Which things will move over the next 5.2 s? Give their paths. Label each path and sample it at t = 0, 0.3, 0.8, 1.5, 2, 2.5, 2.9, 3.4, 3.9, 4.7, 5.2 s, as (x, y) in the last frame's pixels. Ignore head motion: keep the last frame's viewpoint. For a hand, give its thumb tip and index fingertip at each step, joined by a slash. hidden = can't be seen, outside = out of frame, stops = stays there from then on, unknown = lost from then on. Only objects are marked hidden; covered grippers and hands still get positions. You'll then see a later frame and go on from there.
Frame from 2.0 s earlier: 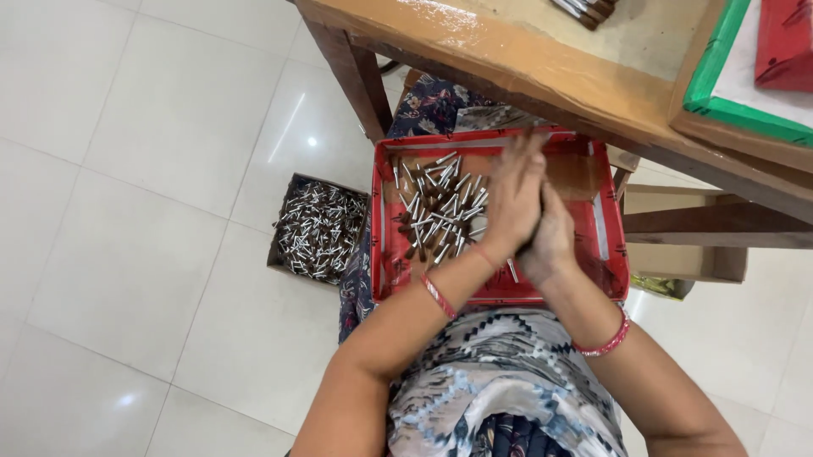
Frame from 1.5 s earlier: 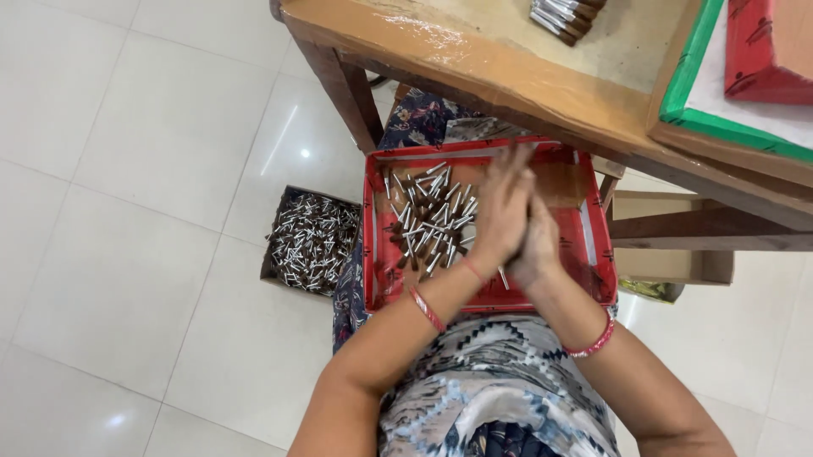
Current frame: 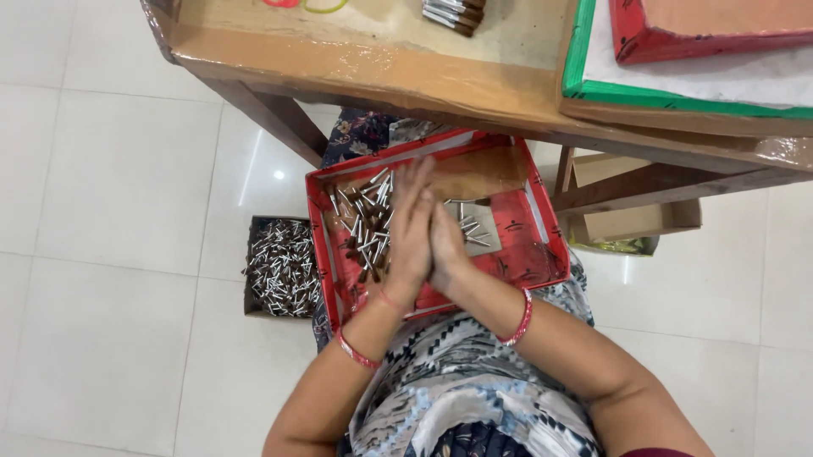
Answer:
left hand: (439, 202)/(447, 173) (420, 183)/(424, 152) (417, 183)/(419, 146) (371, 209)/(402, 150) (441, 195)/(445, 155) (449, 188)/(455, 156) (434, 171)/(435, 140) (415, 171)/(422, 138) (357, 219)/(392, 146) (406, 244)/(422, 213) (413, 247)/(438, 198)
right hand: (434, 199)/(410, 191) (431, 196)/(411, 189) (435, 199)/(414, 189) (463, 205)/(414, 187) (449, 187)/(428, 171) (447, 187)/(423, 179) (460, 189)/(439, 180) (451, 197)/(432, 186) (408, 231)/(417, 193) (421, 243)/(420, 225) (426, 250)/(421, 227)

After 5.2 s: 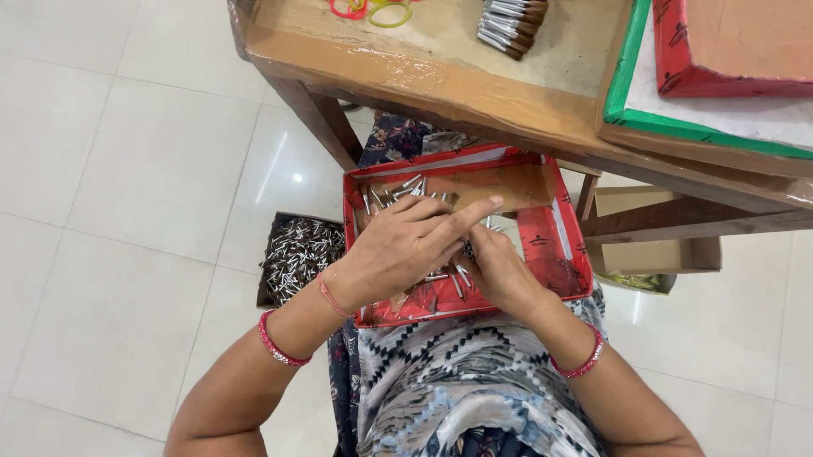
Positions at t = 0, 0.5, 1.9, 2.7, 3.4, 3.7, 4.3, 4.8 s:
bundle of brush heads with silver ferrules: (466, 248) hidden (485, 245) (474, 249) (490, 244) (501, 245) (504, 242) (482, 252)
left hand: (460, 245)/(493, 199) (459, 247)/(500, 191) (466, 239)/(477, 205) (460, 238)/(469, 155) (454, 230)/(458, 185) (456, 234)/(466, 187) (462, 249)/(473, 177) (449, 272)/(461, 212)
right hand: (461, 254)/(460, 231) (463, 252)/(461, 232) (476, 243)/(469, 223) (476, 242)/(470, 216) (471, 234)/(478, 216) (484, 240)/(481, 232) (492, 243)/(473, 246) (463, 261)/(465, 270)

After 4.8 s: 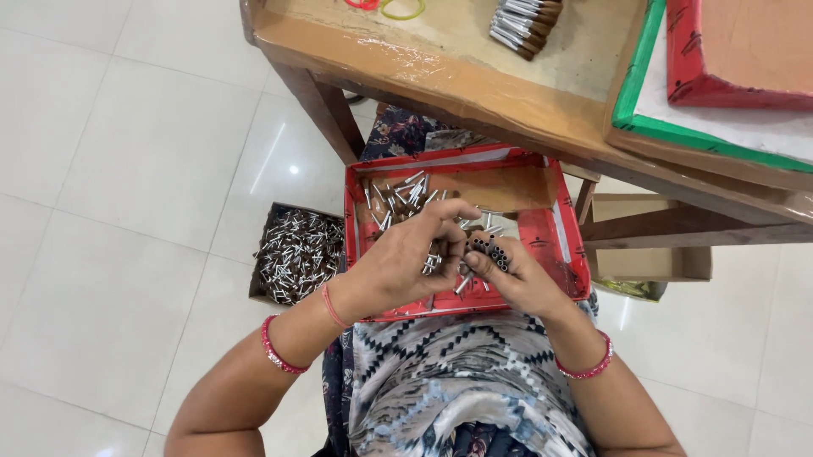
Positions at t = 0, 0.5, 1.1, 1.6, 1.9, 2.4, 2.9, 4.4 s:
bundle of brush heads with silver ferrules: (489, 251) (485, 255) (474, 223) (471, 223) (482, 248) hidden hidden hidden
bundle of brush heads with silver ferrules: (522, 30) (522, 30) (522, 30) (522, 30) (522, 30) (522, 30) (525, 2) (563, 30)
left hand: (458, 269)/(475, 210) (478, 256)/(496, 216) (471, 247)/(481, 174) (468, 251)/(471, 188) (416, 198)/(411, 171) (409, 207)/(407, 197) (403, 211)/(403, 200) (503, 77)/(529, 5)
right hand: (470, 259)/(470, 268) (475, 260)/(467, 237) (478, 246)/(483, 233) (472, 246)/(476, 236) (469, 252)/(476, 234) (479, 155)/(477, 129) (514, 41)/outside (549, 14)/(541, 4)

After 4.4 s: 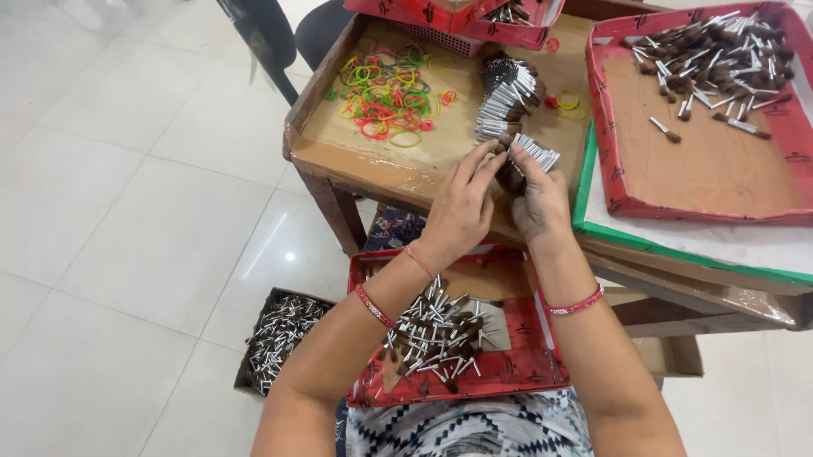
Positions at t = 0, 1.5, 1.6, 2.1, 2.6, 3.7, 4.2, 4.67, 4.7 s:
bundle of brush heads with silver ferrules: (527, 163) (489, 306) (486, 317) (473, 308) (475, 299) hidden hidden hidden hidden
left hand: (485, 192)/(501, 147) (482, 320)/(492, 272) (483, 350)/(504, 281) (468, 293)/(471, 266) (450, 262)/(469, 254) (485, 276)/(486, 250) (493, 272)/(495, 250) stops
right hand: (518, 148)/(512, 141) (478, 302)/(470, 292) (472, 313)/(466, 298) (511, 282)/(473, 281) (495, 287)/(473, 272) (475, 269)/(457, 259) (497, 266)/(481, 244) (493, 267)/(468, 251) (499, 270)/(478, 249)

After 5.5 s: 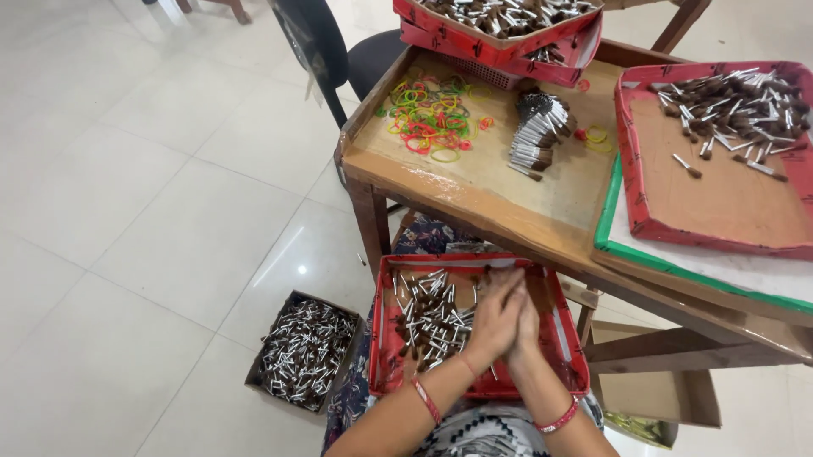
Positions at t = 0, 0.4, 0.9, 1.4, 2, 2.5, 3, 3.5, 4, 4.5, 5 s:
bundle of brush heads with silver ferrules: hidden hidden hidden hidden (512, 315) (512, 313) (514, 314) (510, 314) (500, 315) (494, 316) (493, 315)
left hand: (507, 277)/(506, 258) (501, 271)/(501, 250) (517, 284)/(517, 264) (524, 286)/(523, 268) (507, 266)/(513, 259) (478, 311)/(486, 293) (473, 310)/(473, 296) (507, 293)/(521, 274) (477, 284)/(483, 270) (462, 276)/(483, 266) (471, 270)/(486, 260)
right hand: (516, 293)/(500, 278) (522, 285)/(501, 269) (513, 283)/(492, 271) (524, 293)/(511, 269) (536, 298)/(517, 277) (542, 300)/(518, 280) (542, 299)/(522, 281) (524, 298)/(503, 285) (519, 296)/(504, 280) (517, 295)/(494, 285) (524, 298)/(493, 283)

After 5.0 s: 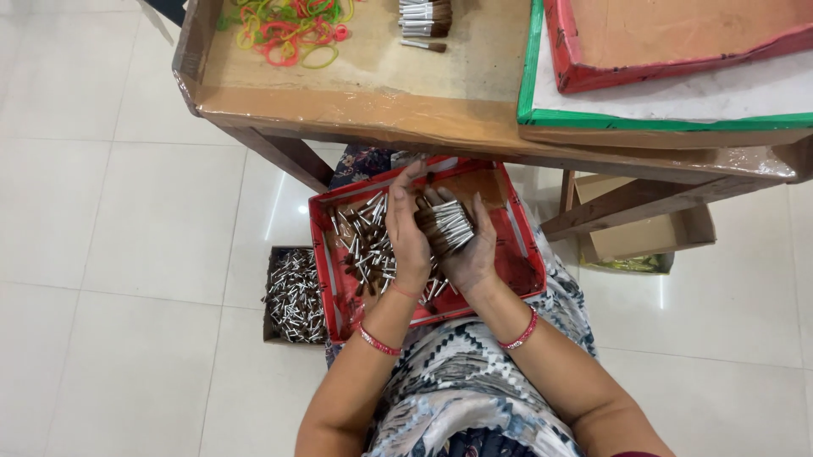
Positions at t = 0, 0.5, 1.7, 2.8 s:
left hand: (400, 189)/(420, 168) (464, 198)/(463, 172) (469, 178)/(476, 157) (467, 190)/(463, 162)
right hand: (480, 194)/(442, 188) (468, 194)/(438, 182) (475, 176)/(455, 161) (472, 190)/(448, 185)

